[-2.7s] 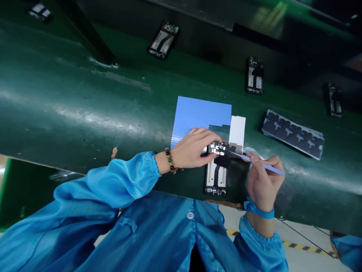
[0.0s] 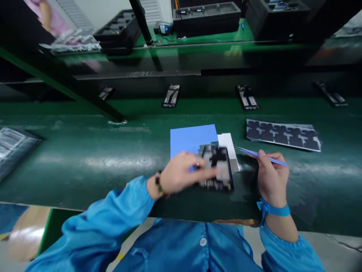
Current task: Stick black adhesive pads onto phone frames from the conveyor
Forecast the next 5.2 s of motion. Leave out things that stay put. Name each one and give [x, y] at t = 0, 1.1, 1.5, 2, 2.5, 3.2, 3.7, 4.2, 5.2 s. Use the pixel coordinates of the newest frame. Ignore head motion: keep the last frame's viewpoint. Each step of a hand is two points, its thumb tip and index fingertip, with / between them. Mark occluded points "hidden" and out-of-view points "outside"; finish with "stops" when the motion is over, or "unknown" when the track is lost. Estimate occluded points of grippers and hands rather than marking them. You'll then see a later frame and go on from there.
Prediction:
purple tweezers: [263, 157] [260, 152] [236, 137] [233, 140] [234, 167] [260, 157] [258, 158] [245, 208] [237, 213]
black and silver phone frame: [217, 168] [245, 99] stops
black and silver phone frame: [171, 95] [171, 128] [205, 177] [212, 183] [212, 183] [213, 184] [214, 183] [212, 182] [212, 181]
black adhesive pad: [216, 156] [205, 95] stops
left hand: [202, 168]/[217, 167] [178, 117]/[178, 121] [213, 166]/[209, 148] [215, 171]/[214, 158] [207, 168]/[211, 160] [220, 173]/[218, 169] [228, 177]/[224, 168] [208, 212]/[205, 207] [208, 213]/[209, 210]
right hand: [261, 151]/[266, 158] [260, 146]/[259, 150] [225, 135]/[233, 138] [225, 137]/[234, 141] [224, 163]/[233, 169] [248, 155]/[258, 158] [245, 155]/[255, 157] [232, 204]/[243, 211] [225, 208]/[233, 216]

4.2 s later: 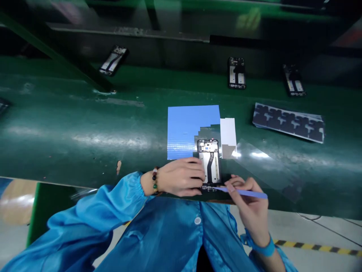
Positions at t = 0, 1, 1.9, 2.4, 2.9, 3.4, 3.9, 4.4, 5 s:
purple tweezers: [242, 192] [232, 195] [331, 207] [315, 185] [239, 153] [234, 151] stops
black and silver phone frame: [210, 165] [211, 164] [215, 162] [215, 162] [206, 166] [203, 166] stops
black adhesive pad: [293, 193] [293, 193] [292, 181] [279, 162] [210, 157] [207, 155] stops
left hand: [204, 193]/[200, 188] [203, 194]/[204, 192] [278, 213]/[281, 188] [241, 180]/[245, 166] [205, 152]/[211, 140] [204, 152]/[211, 141] [204, 152]/[211, 142] [204, 151]/[211, 141] [205, 152]/[209, 147]
right hand: [229, 187]/[239, 194] [221, 191]/[228, 198] [323, 194]/[333, 206] [301, 176]/[315, 187] [230, 149]/[240, 155] [226, 148]/[236, 153] stops

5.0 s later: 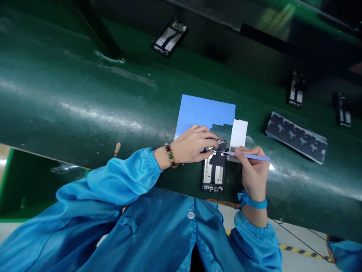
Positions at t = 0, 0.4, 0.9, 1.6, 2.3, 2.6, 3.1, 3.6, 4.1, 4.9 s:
purple tweezers: [245, 156] [266, 161] [271, 162] [265, 160] [283, 154] [264, 126] [249, 128] [254, 151] [247, 152] [272, 156]
black and silver phone frame: [214, 166] [214, 168] [227, 210] [253, 59] stops
black and silver phone frame: [169, 37] [169, 37] [169, 37] [187, 42] [210, 103] [214, 156] [216, 163] stops
black adhesive pad: [219, 156] [220, 156] [227, 190] [259, 51] stops
left hand: [213, 151]/[218, 147] [213, 170]/[224, 159] [209, 217]/[217, 216] [197, 57]/[191, 37] [219, 82]/[214, 95] [217, 146]/[226, 124] [217, 149]/[216, 137] [217, 152]/[215, 138] [217, 149]/[220, 144] [230, 165]/[229, 156]
right hand: [236, 150]/[245, 157] [260, 153]/[268, 160] [266, 154]/[272, 162] [259, 154]/[262, 160] [277, 145]/[281, 149] [257, 119]/[261, 124] [242, 123]/[248, 128] [246, 143]/[254, 151] [238, 147]/[245, 153] [262, 149]/[270, 157]

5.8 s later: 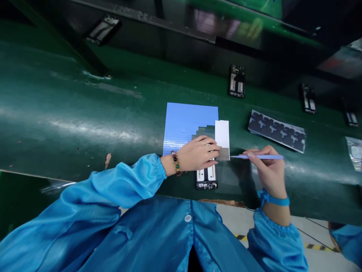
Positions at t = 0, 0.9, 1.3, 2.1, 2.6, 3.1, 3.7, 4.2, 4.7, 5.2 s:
purple tweezers: [257, 156] [248, 148] [247, 179] [237, 191] [283, 131] [270, 156] [251, 190] [269, 189] [270, 180] [255, 179]
clear sheet of black adhesive pads: [277, 131] [277, 131] [277, 131] [277, 131] [276, 130] [264, 150] [248, 176] [248, 179] stops
left hand: [217, 163]/[216, 157] [217, 163]/[214, 157] [212, 164]/[215, 161] [199, 192]/[198, 190] [198, 190]/[198, 190] [198, 192]/[199, 190] [217, 202]/[223, 183] [219, 203]/[224, 176] [219, 199]/[223, 176] [218, 199]/[222, 175]
right hand: [247, 155]/[255, 156] [236, 145]/[246, 148] [238, 172]/[247, 180] [232, 184]/[238, 189] [267, 129]/[276, 126] unknown

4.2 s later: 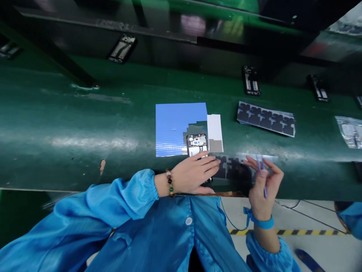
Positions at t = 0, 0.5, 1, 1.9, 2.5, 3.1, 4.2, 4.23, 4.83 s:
purple tweezers: [262, 175] [263, 166] [249, 168] [228, 151] [227, 152] [225, 151] [247, 156] stops
black and silver phone frame: [199, 158] [199, 158] [199, 158] [198, 159] [198, 159] [197, 159] [198, 153] [200, 134] [207, 67]
black and silver phone frame: [122, 48] [122, 48] [122, 48] [122, 48] [122, 48] [122, 48] [122, 48] [122, 48] [164, 51]
clear sheet of black adhesive pads: [243, 169] [243, 170] [244, 171] [250, 173] stops
black adhesive pad: [222, 168] [221, 168] [223, 169] [199, 147] [199, 148] [197, 148] [198, 140] [201, 121] [209, 62]
left hand: [216, 195]/[219, 169] [216, 191]/[218, 169] [215, 191]/[217, 168] [195, 146]/[199, 135] [195, 146]/[199, 135] [195, 146]/[199, 137] [187, 161]/[201, 160] [188, 143]/[202, 140] [179, 64]/[171, 52]
right hand: [260, 172]/[261, 162] [258, 165]/[254, 162] [242, 165]/[247, 167] [219, 146]/[229, 153] [219, 146]/[228, 154] [217, 146]/[225, 153] [242, 150]/[248, 156] [242, 150]/[248, 156] [242, 150]/[244, 155]

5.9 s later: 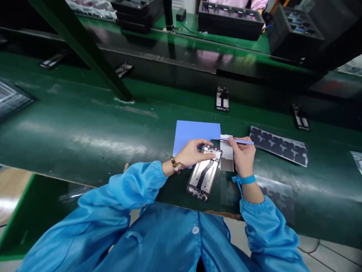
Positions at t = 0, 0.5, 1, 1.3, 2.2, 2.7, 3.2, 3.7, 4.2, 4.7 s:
purple tweezers: [234, 141] [230, 142] [229, 142] [241, 160] [256, 173] [256, 179] [277, 198] [280, 190] [240, 176] [238, 175]
black and silver phone frame: [205, 173] [209, 172] [211, 178] stops
black adhesive pad: hidden hidden hidden hidden hidden [240, 183] [243, 184] [252, 175] [216, 169] [214, 168]
left hand: [216, 157]/[214, 146] [216, 162]/[210, 150] [214, 166]/[211, 155] [210, 166]/[212, 154] [208, 165]/[210, 163] [209, 165]/[211, 164] [228, 192]/[226, 187] [230, 193]/[230, 183] [210, 164]/[216, 155] [210, 164]/[214, 155]
right hand: [230, 137]/[237, 140] [224, 139]/[230, 144] [223, 138]/[230, 142] [234, 153]/[243, 160] [244, 167]/[253, 175] [251, 173]/[258, 180] [268, 191]/[277, 200] [272, 184]/[281, 194] [234, 168]/[243, 178] [231, 168]/[239, 178]

